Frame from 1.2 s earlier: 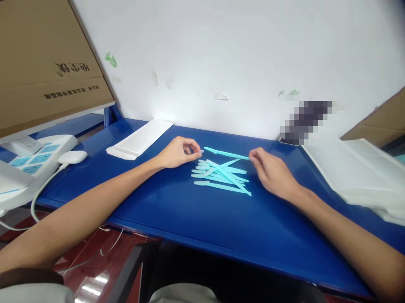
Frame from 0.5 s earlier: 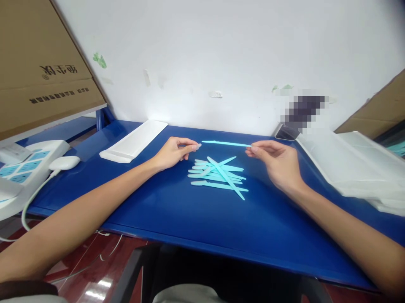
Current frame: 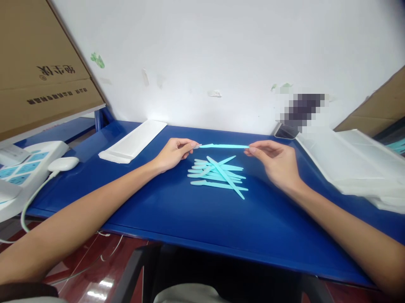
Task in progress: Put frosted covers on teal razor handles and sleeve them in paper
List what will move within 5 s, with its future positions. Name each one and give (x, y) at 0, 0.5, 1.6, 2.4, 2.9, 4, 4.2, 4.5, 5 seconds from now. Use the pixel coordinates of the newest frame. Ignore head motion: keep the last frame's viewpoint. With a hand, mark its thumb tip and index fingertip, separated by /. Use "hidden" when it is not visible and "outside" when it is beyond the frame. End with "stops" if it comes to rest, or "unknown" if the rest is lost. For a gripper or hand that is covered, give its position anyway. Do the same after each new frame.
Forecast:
teal razor handle: (225, 146) (219, 157) hidden hidden hidden hidden hidden hidden hidden
small frosted razor cover: (199, 146) (202, 153) hidden hidden hidden hidden hidden hidden hidden
bunch of teal razors: (218, 173) (218, 173) (210, 163) (236, 130) (230, 143) (222, 145) (233, 136) (217, 146) (201, 176)
white paper sleeve: (134, 141) (134, 141) (134, 141) (134, 141) (134, 141) (134, 141) (134, 141) (138, 136) (183, 128)
left hand: (199, 144)/(200, 148) (204, 152)/(205, 157) (184, 128)/(196, 133) (262, 92)/(271, 82) (248, 115)/(254, 118) (241, 127)/(248, 111) (186, 121)/(184, 114) (150, 148)/(139, 131) (193, 123)/(192, 129)
right hand: (247, 148)/(250, 148) (240, 160)/(237, 160) (215, 170)/(214, 165) (214, 142)/(221, 148) (216, 146)/(218, 141) (203, 149)/(212, 156) (213, 136)/(222, 148) (205, 146)/(214, 157) (199, 179)/(201, 173)

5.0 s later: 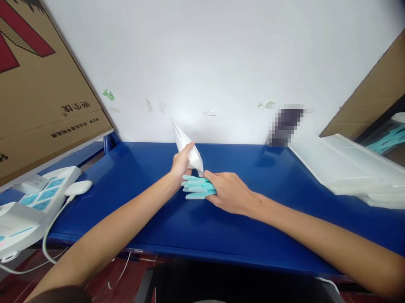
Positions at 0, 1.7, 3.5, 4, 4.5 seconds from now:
bunch of teal razors: (206, 189) (262, 101) hidden hidden hidden
white paper sleeve: (187, 148) (236, 128) hidden (360, 140) (357, 160)
left hand: (194, 141)/(193, 146) (208, 155)/(211, 157) unknown
right hand: (204, 191)/(206, 186) (215, 63)/(243, 68) unknown

